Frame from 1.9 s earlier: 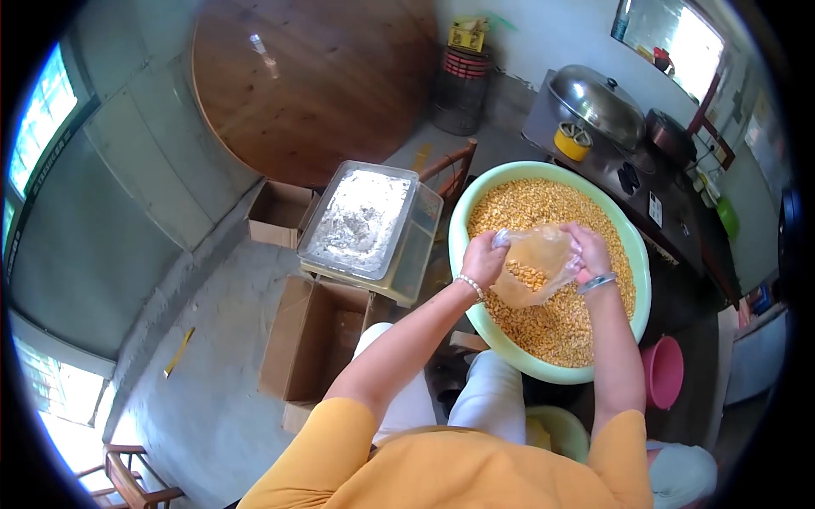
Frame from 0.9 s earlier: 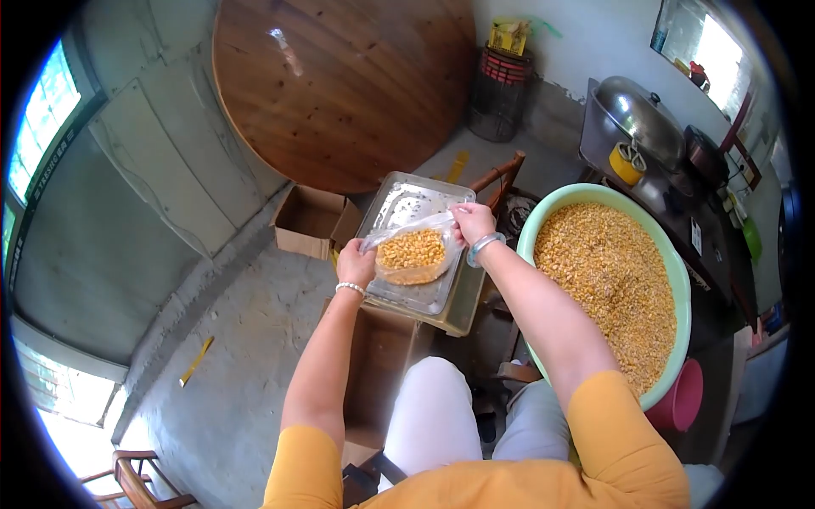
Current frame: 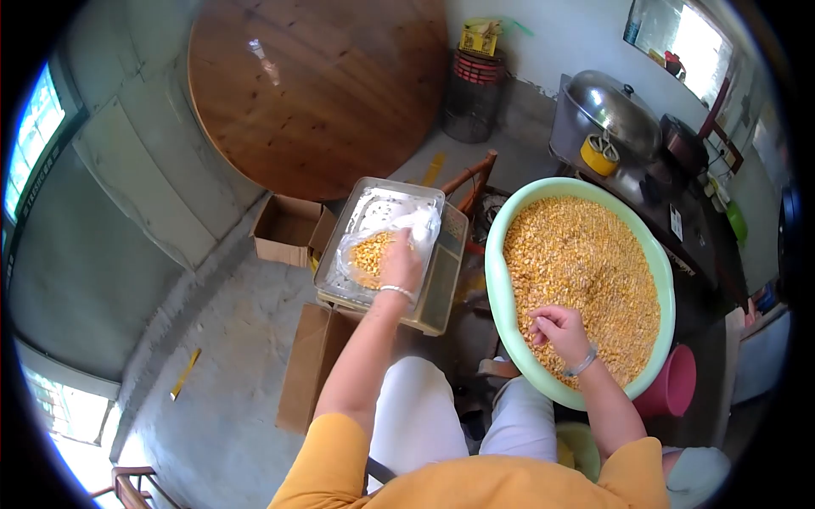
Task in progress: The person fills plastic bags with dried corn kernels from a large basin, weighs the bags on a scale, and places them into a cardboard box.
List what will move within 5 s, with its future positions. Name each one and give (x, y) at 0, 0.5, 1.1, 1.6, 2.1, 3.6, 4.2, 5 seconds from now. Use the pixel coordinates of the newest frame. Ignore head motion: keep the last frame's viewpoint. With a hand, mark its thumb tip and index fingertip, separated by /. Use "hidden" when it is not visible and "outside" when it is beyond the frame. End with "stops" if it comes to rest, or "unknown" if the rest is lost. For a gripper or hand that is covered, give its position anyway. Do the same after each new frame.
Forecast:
left hand: (410, 249)/(409, 233) (372, 275)/(372, 278) (526, 346)/(536, 332) (545, 314)/(544, 304) (552, 321)/(542, 321) (460, 272)/(465, 286) (353, 227)/(371, 236) (473, 385)/(470, 375)
right hand: (538, 319)/(530, 317) (551, 320)/(544, 320) (549, 300)/(552, 283) (565, 292)/(570, 272) (569, 287)/(566, 277) (570, 281)/(564, 284) stops

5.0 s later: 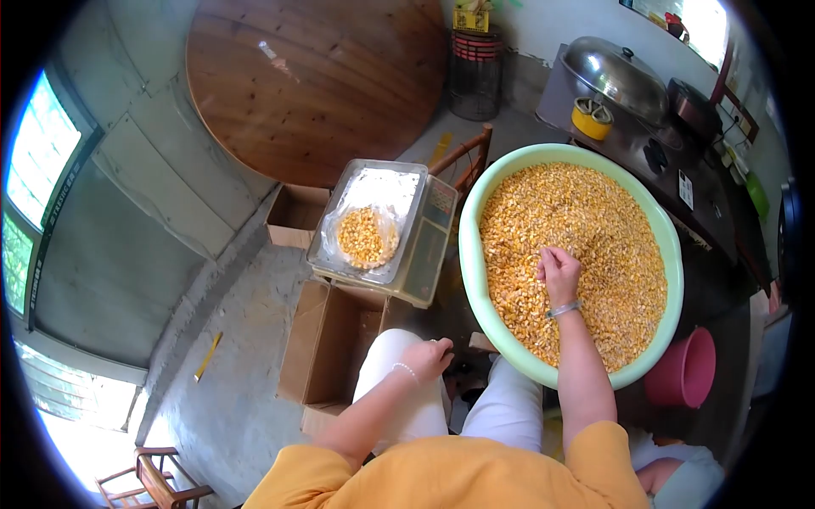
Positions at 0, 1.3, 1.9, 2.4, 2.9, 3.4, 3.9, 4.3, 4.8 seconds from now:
clear plastic bag of corn kernels: (364, 237) (364, 237) (364, 235) (372, 232) (373, 217) (551, 246) (552, 264) (556, 266) (557, 273)
left hand: (450, 356)/(448, 346) (379, 291)/(367, 283) (333, 213)/(332, 222) (380, 205)/(364, 203) (364, 155)/(363, 163) (561, 200)/(570, 187) (571, 206)/(573, 201) (536, 268)/(522, 222) (541, 243)/(546, 247)
right hand: (544, 250)/(539, 253) (542, 249)/(538, 253) (543, 250)/(539, 254) (543, 249)/(539, 252) (540, 251)/(537, 254) (580, 252)/(599, 218) (574, 250)/(568, 247) (591, 253)/(582, 253) (597, 250)/(588, 244)

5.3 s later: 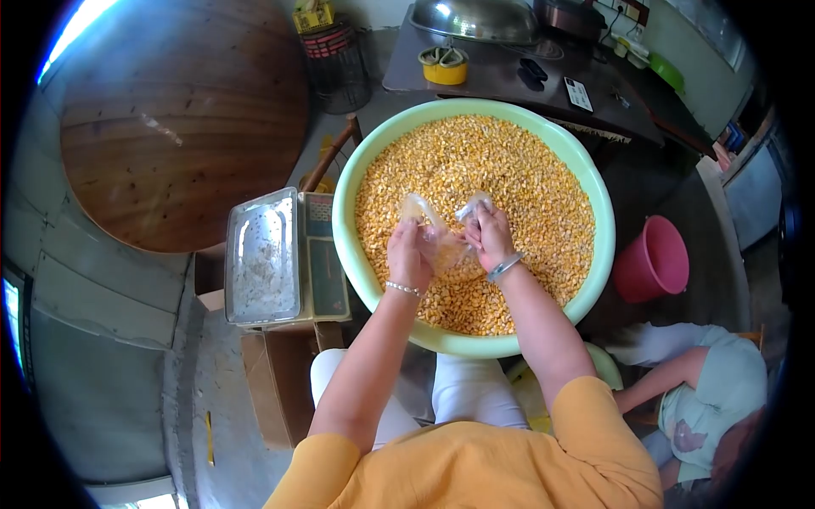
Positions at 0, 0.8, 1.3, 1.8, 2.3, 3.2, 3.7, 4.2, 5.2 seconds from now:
clear plastic bag of corn kernels: (448, 244) (442, 253) (451, 256) (452, 261) (453, 258) (451, 259) (446, 261) (446, 262) (462, 261)
left hand: (411, 217)/(420, 218) (410, 197)/(414, 188) (475, 189)/(478, 189) (453, 231)/(449, 217) (445, 226)/(447, 211) (441, 245)/(444, 242) (433, 228)/(443, 221) (430, 224)/(431, 222) (459, 217)/(459, 204)
right hand: (477, 201)/(468, 212) (471, 208)/(463, 200) (462, 235)/(458, 236) (458, 216)/(456, 230) (461, 211)/(453, 222) (458, 218)/(447, 236) (450, 230)/(454, 227) stops

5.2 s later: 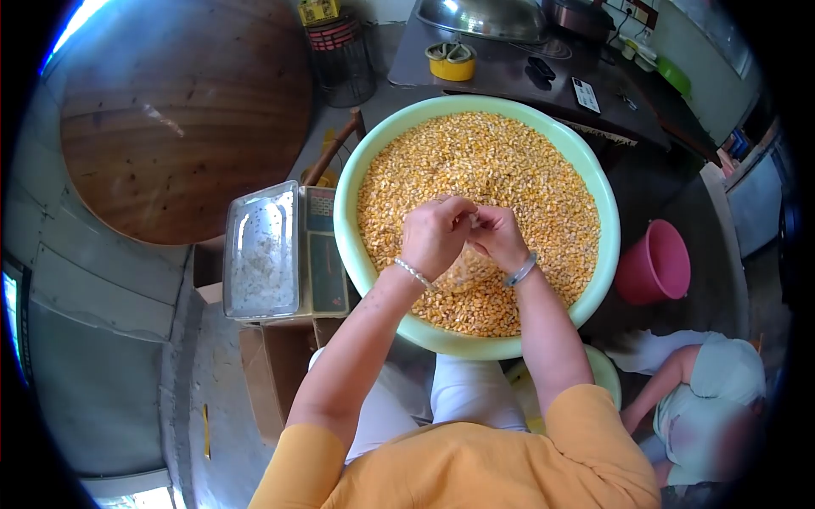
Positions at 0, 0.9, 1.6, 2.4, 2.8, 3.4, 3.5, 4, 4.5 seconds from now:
clear plastic bag of corn kernels: (466, 261) (475, 252) (457, 253) (271, 387) (306, 376) hidden hidden hidden hidden
left hand: (464, 216)/(465, 203) (470, 237)/(464, 235) (455, 236)/(450, 237) (260, 375)/(261, 377) (297, 377)/(296, 378) (321, 365)/(323, 364) (322, 360)/(324, 360) (290, 336)/(289, 332) (465, 307)/(460, 299)
right hand: (459, 227)/(456, 223) (503, 189)/(492, 200) (511, 189)/(503, 198) (451, 232)/(450, 235) (458, 231)/(460, 236) (464, 234)/(464, 236) (463, 235)/(463, 236) (442, 247)/(447, 245) (467, 253)/(461, 246)

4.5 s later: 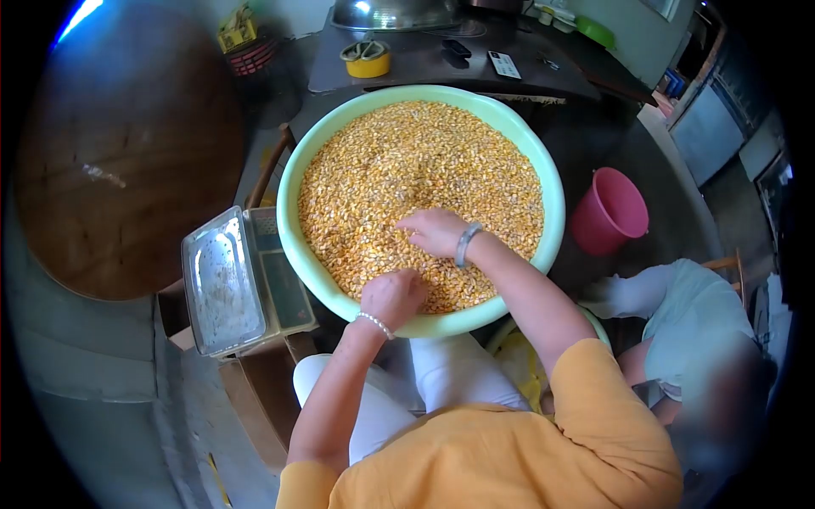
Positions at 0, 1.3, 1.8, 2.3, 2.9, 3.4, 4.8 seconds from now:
clear plastic bag: hidden hidden (562, 317) (487, 254) (401, 254) (410, 254) (392, 265)
left hand: (421, 287)/(415, 280) (407, 275)/(408, 270) (403, 275)/(404, 269) (421, 292)/(409, 260) (388, 262)/(379, 270) (399, 269)/(391, 268) (358, 252)/(346, 243)
right hand: (411, 235)/(404, 230) (513, 360)/(516, 359) (566, 297)/(561, 296) (502, 187)/(479, 202) (422, 230)/(421, 190) (409, 228)/(397, 218) (416, 289)/(408, 287)

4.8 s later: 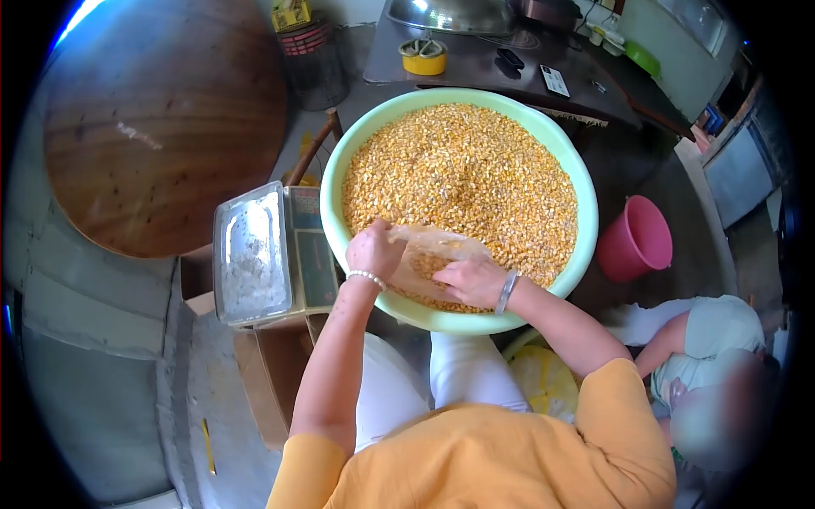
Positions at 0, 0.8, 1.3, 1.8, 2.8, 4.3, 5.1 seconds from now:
clear plastic bag: (430, 260) (433, 260) (441, 258) (441, 254) (432, 254) (444, 249) (437, 249)
left hand: (400, 242)/(389, 232) (418, 269)/(427, 264) (402, 249)/(389, 235) (401, 251)/(390, 252) (397, 250)/(389, 253) (393, 251)/(389, 248) (392, 251)/(388, 244)
right hand: (450, 286)/(442, 283) (462, 236)/(457, 224) (480, 236)/(482, 225) (496, 194)/(494, 205) (455, 244)/(441, 227) (493, 198)/(494, 211) (449, 299)/(442, 303)

